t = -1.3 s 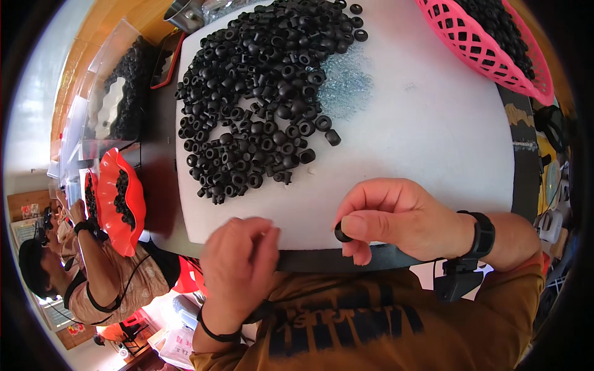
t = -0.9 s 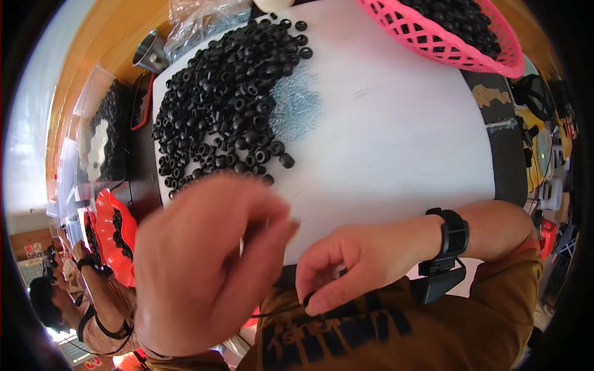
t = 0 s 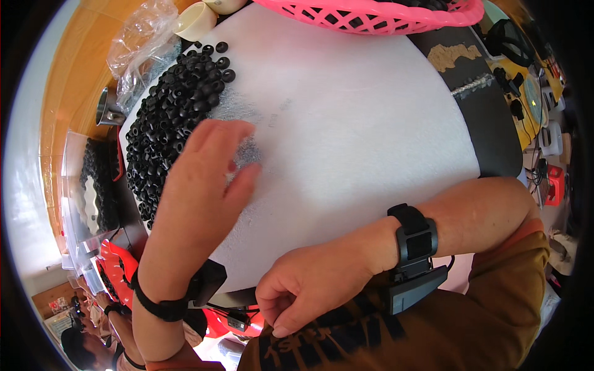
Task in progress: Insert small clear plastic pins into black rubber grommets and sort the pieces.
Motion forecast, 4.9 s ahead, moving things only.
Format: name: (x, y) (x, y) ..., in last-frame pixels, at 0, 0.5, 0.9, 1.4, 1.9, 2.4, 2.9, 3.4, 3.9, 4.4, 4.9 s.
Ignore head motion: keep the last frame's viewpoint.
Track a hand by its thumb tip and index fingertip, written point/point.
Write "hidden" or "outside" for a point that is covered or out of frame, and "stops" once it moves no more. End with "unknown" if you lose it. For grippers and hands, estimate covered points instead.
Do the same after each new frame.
black rubber grommet: hidden hidden hidden hidden hidden hidden hidden hidden (254, 305) (241, 319) hidden
bunch of small silvery springs: (239, 139) (286, 155) (281, 162) (282, 167) (285, 158) stops
small silvery spring: hidden hidden hidden hidden hidden hidden hidden hidden (214, 296) (241, 316) hidden
left hand: (243, 167)/(243, 135) (269, 179)/(277, 157) (259, 185)/(263, 159) (261, 174)/(270, 154) (273, 218)/(276, 198) (278, 181)/(291, 147) (297, 170)/(306, 154) (356, 191)/(362, 181) (216, 300)/(202, 292) (243, 320)/(227, 314) (265, 311)/(251, 303)
right hand: (285, 332)/(287, 323) (280, 330)/(284, 322) (280, 330)/(283, 320) (278, 332)/(281, 321) (276, 332)/(280, 318) (280, 332)/(281, 319) (283, 330)/(282, 324) (293, 329)/(286, 319) (264, 317)/(255, 305) (250, 327)/(244, 314) (255, 315)/(256, 306)

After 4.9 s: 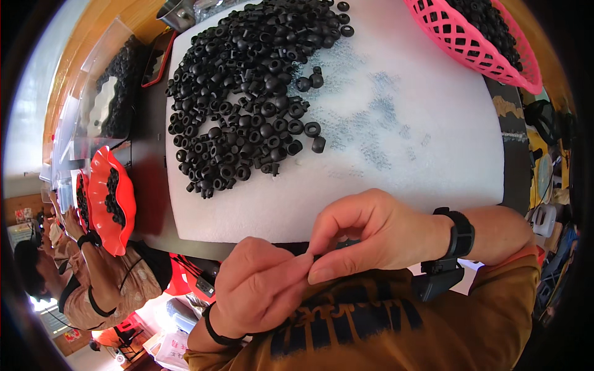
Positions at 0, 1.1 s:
left hand: (305, 272)/(309, 256) (270, 180)/(271, 170)
right hand: (319, 269)/(313, 260) (317, 255)/(302, 244)

